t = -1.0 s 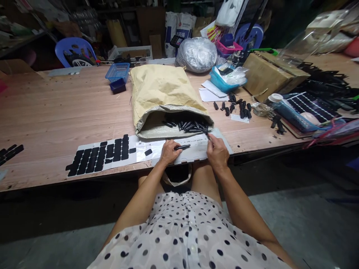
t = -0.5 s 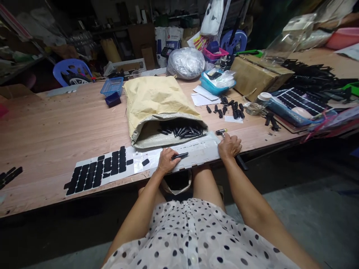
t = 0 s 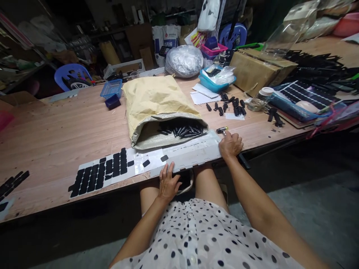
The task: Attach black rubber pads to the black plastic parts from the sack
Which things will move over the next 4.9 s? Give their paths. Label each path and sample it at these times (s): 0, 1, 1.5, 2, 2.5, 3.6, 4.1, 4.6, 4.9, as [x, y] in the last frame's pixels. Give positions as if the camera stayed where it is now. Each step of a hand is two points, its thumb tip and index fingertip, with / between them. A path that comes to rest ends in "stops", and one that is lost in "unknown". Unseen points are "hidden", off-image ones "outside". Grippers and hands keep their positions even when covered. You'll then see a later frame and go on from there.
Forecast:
small hammer with black grip: [225, 134] [225, 134] [229, 137] [187, 151] [185, 148] [225, 131] stops
left hand: [179, 181]/[180, 178] [174, 153]/[174, 150] [177, 155]/[177, 152] [179, 154]/[178, 153] [179, 153]/[179, 153] [174, 150]/[177, 150] [179, 183]/[183, 179] [164, 139]/[168, 136] [166, 135]/[168, 133]
right hand: [225, 138]/[224, 133] [224, 138]/[224, 133] [229, 141]/[230, 141] [190, 155]/[184, 148] [190, 156]/[184, 149] [226, 136]/[225, 132] stops

